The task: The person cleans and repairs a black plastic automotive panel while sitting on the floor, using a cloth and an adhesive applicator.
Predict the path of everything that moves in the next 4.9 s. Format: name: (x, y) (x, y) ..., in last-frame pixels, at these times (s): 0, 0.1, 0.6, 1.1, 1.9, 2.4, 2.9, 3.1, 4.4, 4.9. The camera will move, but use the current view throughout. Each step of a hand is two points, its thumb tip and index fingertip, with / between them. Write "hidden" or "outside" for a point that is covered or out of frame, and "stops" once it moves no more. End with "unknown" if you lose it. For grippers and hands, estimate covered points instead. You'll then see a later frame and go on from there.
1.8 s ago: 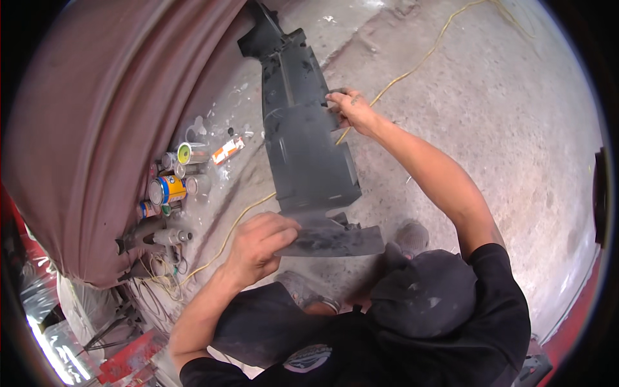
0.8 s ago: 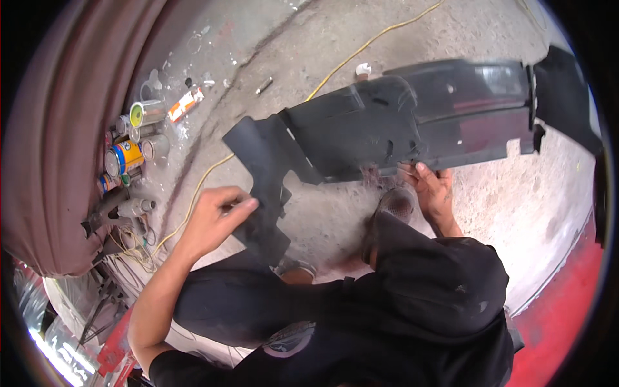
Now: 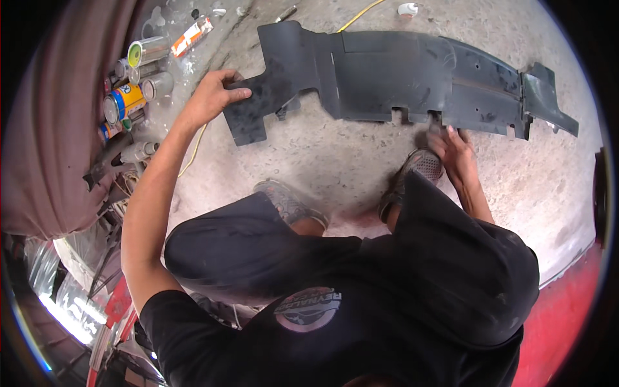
black plastic automotive panel: (392, 77) (396, 78) (384, 67) (361, 79) (348, 86) (354, 81) stops
left hand: (247, 94)/(242, 86) (251, 93)/(244, 85) (277, 79)/(275, 65) (267, 82)/(265, 68) (257, 92)/(243, 65) (259, 89)/(255, 82) (259, 90)/(257, 83) (250, 90)/(237, 74) (276, 104)/(271, 66) (281, 103)/(272, 66)
right hand: (452, 127)/(446, 119) (449, 147)/(447, 138) (362, 119)/(365, 117) (302, 109)/(307, 110) (301, 103)/(299, 105) (297, 102)/(298, 102) (294, 101)/(296, 100) (290, 98)/(292, 98) stops

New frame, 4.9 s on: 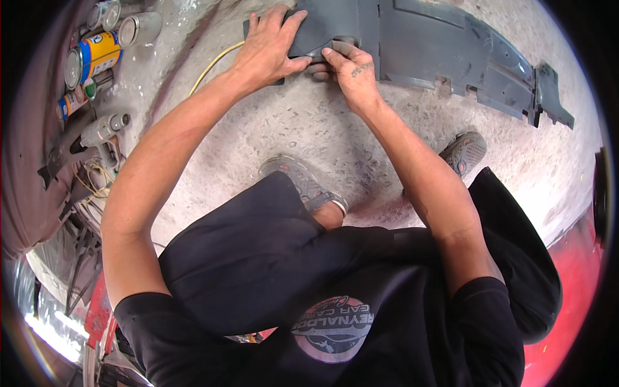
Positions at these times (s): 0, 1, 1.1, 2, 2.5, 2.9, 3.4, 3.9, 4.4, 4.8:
black plastic automotive panel: (408, 45) (409, 45) (408, 44) (426, 41) (399, 49) (419, 32) stops
small white glue bottle: hidden hidden hidden outside (367, 4) (323, 42) (320, 46) stops
left hand: (305, 56)/(304, 9) (306, 60)/(301, 19) (305, 59)/(301, 19) (298, 64)/(295, 23) (307, 61)/(303, 20) stops
right hand: (326, 49)/(318, 50) (331, 50)/(322, 52) (331, 49)/(322, 51) outside (376, 10)/outside (347, 41)/(326, 32) (344, 44)/(329, 37) stops

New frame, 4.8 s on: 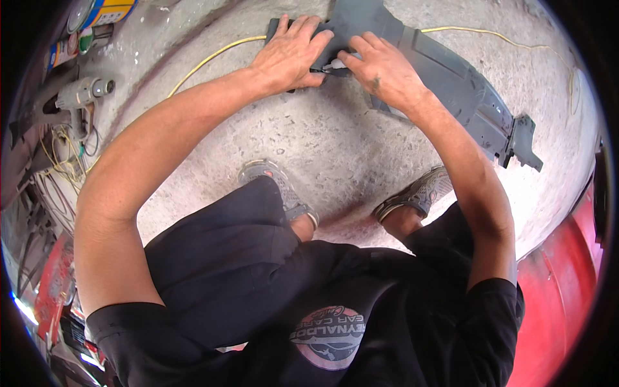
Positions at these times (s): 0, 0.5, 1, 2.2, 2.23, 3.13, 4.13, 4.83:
black plastic automotive panel: (428, 70) (401, 80) (414, 74) (417, 77) (417, 77) (401, 87) (407, 67) (418, 75)
small white glue bottle: (339, 64) (387, 35) outside stops
left hand: (318, 73)/(329, 30) (316, 72)/(328, 31) (311, 78)/(322, 36) (312, 88)/(321, 45) (312, 87)/(320, 45) (319, 78)/(322, 41) (312, 77)/(324, 41) (319, 76)/(319, 43)
right hand: (360, 68)/(345, 56) (384, 47)/(383, 29) outside outside outside (360, 55)/(358, 41) (335, 78)/(339, 73) (351, 77)/(351, 75)

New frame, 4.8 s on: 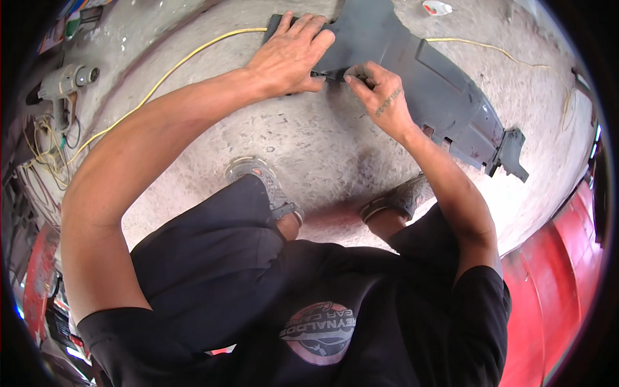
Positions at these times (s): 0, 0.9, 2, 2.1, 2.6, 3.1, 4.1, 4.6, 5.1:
left hand: (317, 74)/(322, 41) (315, 73)/(321, 40) (314, 74)/(334, 43) (313, 73)/(334, 43) (302, 61)/(333, 39) (315, 51)/(336, 31) (323, 38)/(325, 34) stops
right hand: (351, 79)/(351, 76) (338, 90)/(342, 92) (343, 79)/(339, 79) (343, 79)/(339, 79) (343, 77)/(339, 78) (342, 78)/(338, 78) (336, 79)/(336, 78) stops

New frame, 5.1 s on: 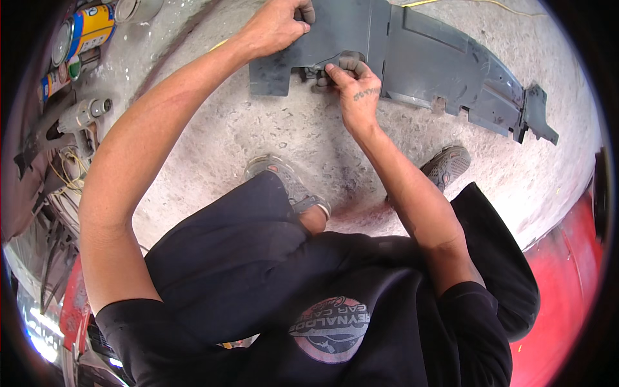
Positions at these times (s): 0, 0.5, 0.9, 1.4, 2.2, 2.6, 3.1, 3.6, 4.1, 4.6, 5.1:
black plastic automotive panel: (411, 54) (412, 54) (412, 55) (409, 56) (406, 58) (402, 58) (402, 59) (408, 60) (410, 59) (395, 70) (381, 75)
left hand: (307, 29)/(307, 25) (305, 28)/(305, 21) (302, 28)/(302, 21) (300, 31)/(299, 20) (294, 30)/(291, 21) (292, 30)/(289, 21) (290, 26)/(292, 19) (292, 14)/(303, 12) (294, 15)/(303, 14) (291, 53)/(286, 44) (288, 55)/(279, 50)
right hand: (328, 66)/(332, 64) (332, 66)/(331, 64) (335, 69)/(331, 71) (332, 69)/(329, 72) (330, 73)/(325, 75) (329, 74)/(325, 75) (334, 86)/(332, 89) (339, 77)/(345, 73) (344, 74)/(351, 72) (375, 38)/(378, 31) outside

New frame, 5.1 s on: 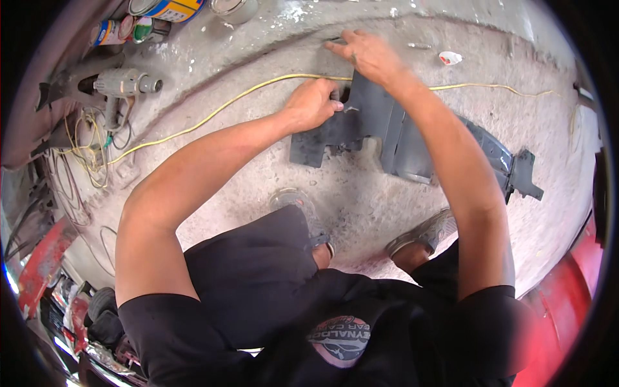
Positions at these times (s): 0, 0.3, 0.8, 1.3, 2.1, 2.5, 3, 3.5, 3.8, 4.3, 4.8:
black plastic automotive panel: (406, 140) (407, 135) (407, 134) (402, 135) (407, 131) (405, 132) (408, 130) (408, 133) (407, 135) (422, 142) (427, 143)
left hand: (337, 106)/(329, 100) (337, 105)/(329, 100) (338, 104)/(329, 101) (339, 104)/(331, 102) (339, 105)/(329, 101) (338, 105)/(327, 100) (340, 99)/(331, 95) (340, 99)/(331, 93) (339, 99)/(328, 92) (335, 100)/(325, 95) (324, 101)/(316, 98)
right hand: (349, 52)/(327, 42) (359, 50)/(333, 44) (363, 53)/(340, 42) (339, 58)/(322, 49) (357, 52)/(334, 45) (368, 50)/(349, 39) (372, 50)/(357, 35) (369, 44)/(361, 31) (365, 54)/(358, 45) (366, 50)/(358, 39) (493, 55)/(496, 47)

